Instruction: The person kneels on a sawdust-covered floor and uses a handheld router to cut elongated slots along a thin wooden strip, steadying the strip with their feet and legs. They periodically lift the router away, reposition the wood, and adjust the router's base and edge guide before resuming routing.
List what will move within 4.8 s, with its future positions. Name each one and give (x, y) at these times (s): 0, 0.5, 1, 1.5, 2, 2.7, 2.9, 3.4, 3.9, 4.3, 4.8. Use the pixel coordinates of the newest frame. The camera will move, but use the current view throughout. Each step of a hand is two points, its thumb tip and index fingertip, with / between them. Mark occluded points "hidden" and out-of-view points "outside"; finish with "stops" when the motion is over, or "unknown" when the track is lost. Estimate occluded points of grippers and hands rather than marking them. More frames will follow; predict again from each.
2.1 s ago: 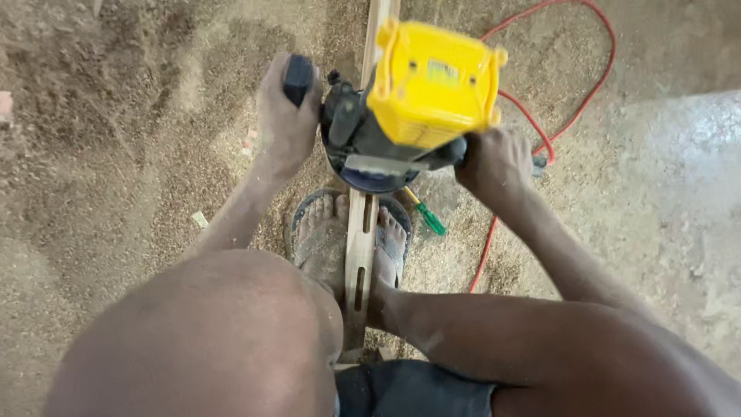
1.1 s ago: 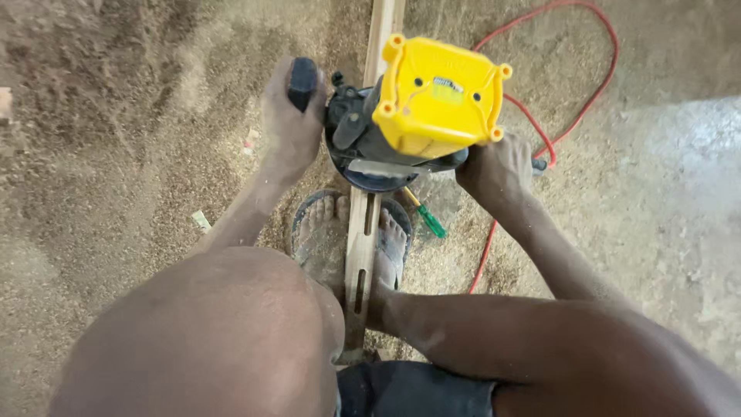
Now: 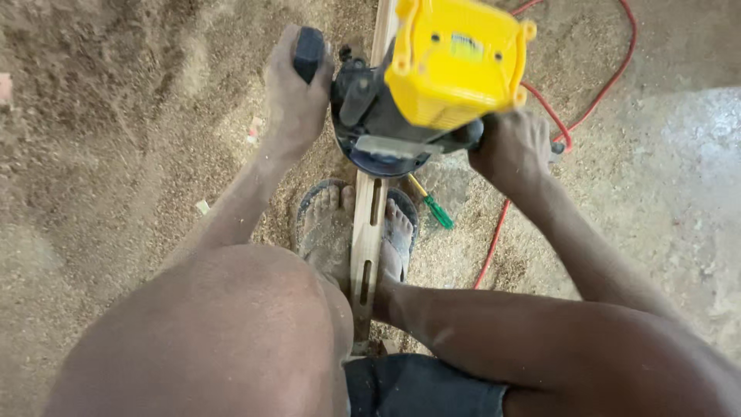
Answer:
yellow and black plunge router: (413, 93) (413, 90) (413, 85) (412, 90) (413, 61) (416, 77) (413, 90) (417, 62) (412, 60) (414, 74) (408, 82)
left hand: (326, 54)/(305, 32) (328, 47)/(321, 53) (328, 46)/(322, 46) (328, 45)/(320, 46) (327, 13)/(313, 4) (324, 28)/(316, 33) (326, 43)/(319, 42) (321, 19)/(313, 19) (326, 13)/(316, 19) (326, 26)/(317, 25) (325, 38)/(318, 32)
right hand: (480, 132)/(479, 116) (479, 131)/(477, 112) (475, 129)/(476, 104) (481, 129)/(477, 117) (470, 112)/(482, 74) (477, 114)/(480, 89) (480, 128)/(479, 118) (470, 111)/(479, 77) (469, 111)/(480, 79) (474, 117)/(476, 95) (479, 115)/(479, 103)

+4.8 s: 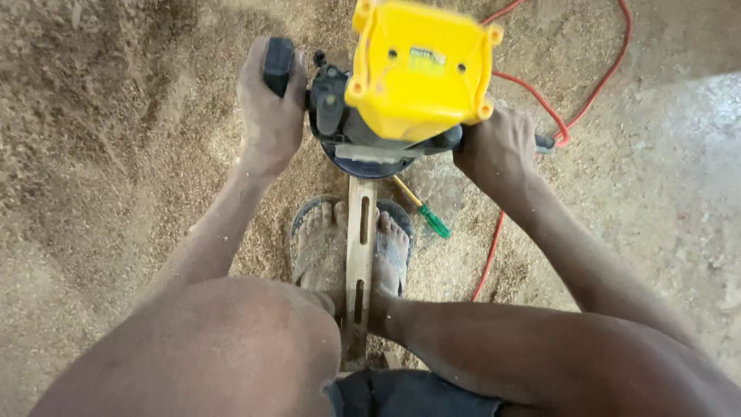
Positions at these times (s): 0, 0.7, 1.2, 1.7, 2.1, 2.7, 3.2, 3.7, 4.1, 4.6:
yellow and black plunge router: (391, 100) (395, 95) (395, 88) (397, 65) (399, 87) (402, 146) (402, 90) (454, 67) (565, 25) (509, 124)
left hand: (302, 62)/(294, 57) (305, 53)/(293, 49) (304, 49)/(294, 48) (299, 18)/(285, 15) (306, 51)/(295, 40) (310, 107)/(303, 106) (312, 55)/(303, 49) (340, 27)/(328, 15) outside (489, 29)/(454, 75)
right hand: (467, 127)/(466, 115) (466, 127)/(462, 112) (466, 120)/(467, 106) (447, 112)/(462, 63) (471, 121)/(465, 111) (463, 168)/(459, 142) (471, 125)/(466, 99) (508, 115)/(508, 85) (576, 105)/(584, 87) (528, 207)/(534, 186)

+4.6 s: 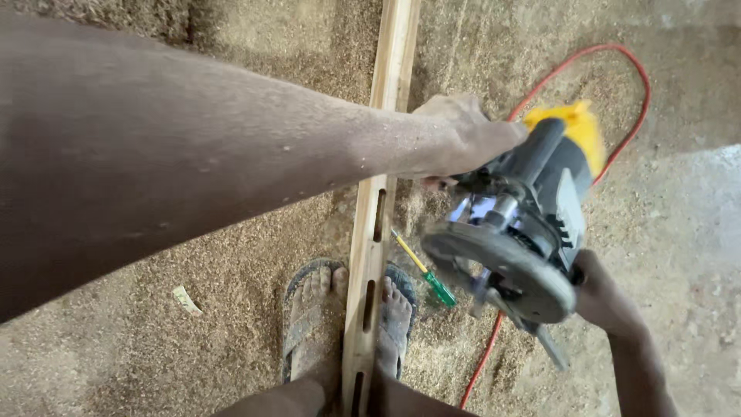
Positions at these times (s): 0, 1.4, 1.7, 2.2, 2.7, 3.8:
yellow and black plunge router: (527, 208) (459, 245) (457, 249) (512, 214) (502, 214) (507, 219)
left hand: (518, 129)/(473, 166) (384, 265)/(399, 235) (385, 253)/(392, 243) (448, 207)/(448, 192) (446, 203)/(440, 175) (428, 209)/(432, 183)
right hand: (539, 286)/(546, 263) (514, 283)/(510, 268) (513, 276)/(515, 262) (554, 254)/(538, 250) (569, 240)/(557, 226) (611, 267)/(579, 259)

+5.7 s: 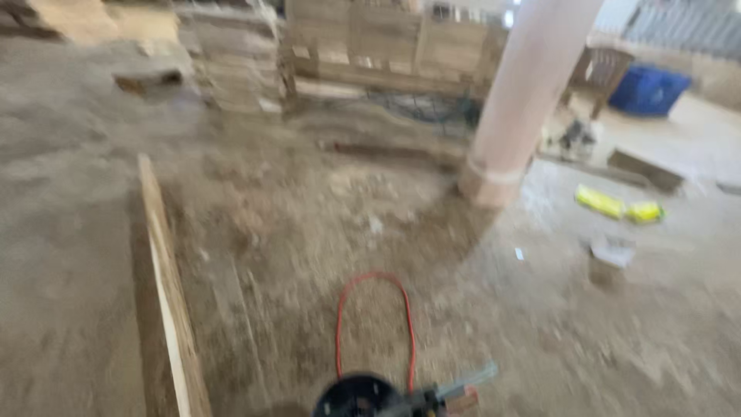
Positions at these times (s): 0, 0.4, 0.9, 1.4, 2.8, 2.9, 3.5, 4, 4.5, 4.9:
yellow and black plunge router: (361, 401) outside outside outside outside outside outside outside outside outside
right hand: (430, 381)/(414, 400) outside outside outside outside (475, 404)/(476, 401) (409, 410)/outside (415, 412)/outside (499, 403)/(486, 406) outside

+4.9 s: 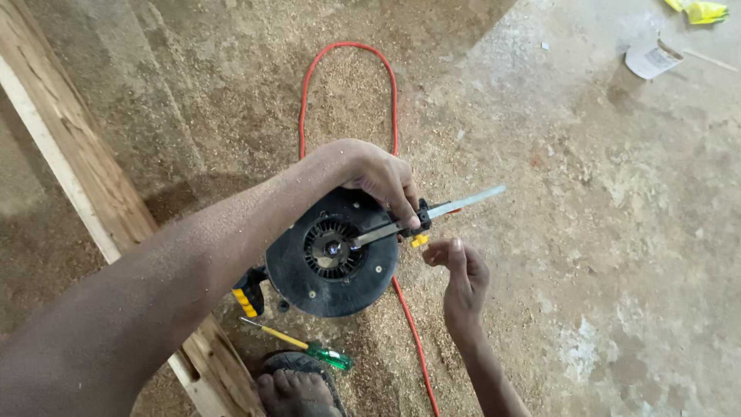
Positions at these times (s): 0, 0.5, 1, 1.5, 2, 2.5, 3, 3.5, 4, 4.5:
left hand: (409, 227)/(409, 226) (413, 232)/(407, 231) (411, 233)/(412, 231) (412, 232)/(413, 230) (414, 233)/(413, 233) (414, 231)/(413, 231) (414, 231)/(413, 230) (415, 230)/(414, 227) (414, 228)/(413, 224) (234, 204)/(239, 229)
right hand: (460, 245)/(434, 248) (442, 250)/(423, 252) (406, 244)/(426, 235) (420, 250)/(427, 239) (406, 246)/(428, 248) (419, 233)/(417, 248) (422, 234)/(410, 243) (428, 229)/(413, 253) (431, 227)/(411, 252) (419, 170)/(412, 179)

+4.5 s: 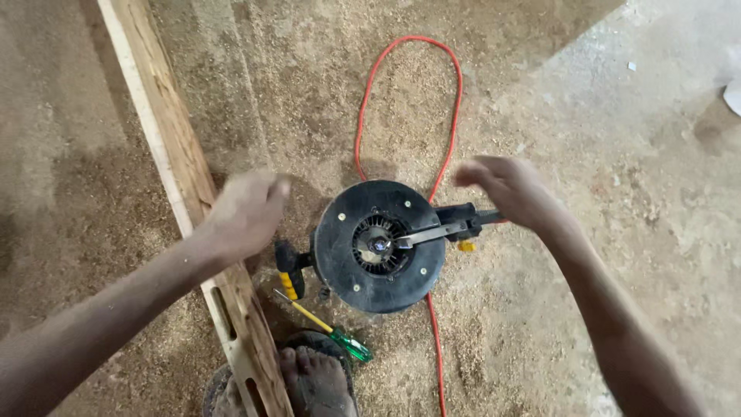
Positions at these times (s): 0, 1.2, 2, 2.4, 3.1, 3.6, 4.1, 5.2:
yellow and black plunge router: (379, 246) (280, 152) (175, 195) (172, 194) (171, 192) (172, 190) (171, 191) (180, 192)
left hand: (289, 185)/(289, 209) (151, 169)/(131, 158) (29, 222)/(11, 210) (30, 216)/(10, 208) (28, 215)/(5, 208) (32, 215)/(6, 208) (28, 214)/(5, 209) (37, 207)/(43, 228)
right hand: (475, 182)/(465, 189) (375, 188)/(382, 181) (276, 161)/(260, 143) (265, 169)/(265, 145) (269, 163)/(266, 145) (274, 162)/(262, 142) (271, 163)/(257, 140) (291, 168)/(268, 146)

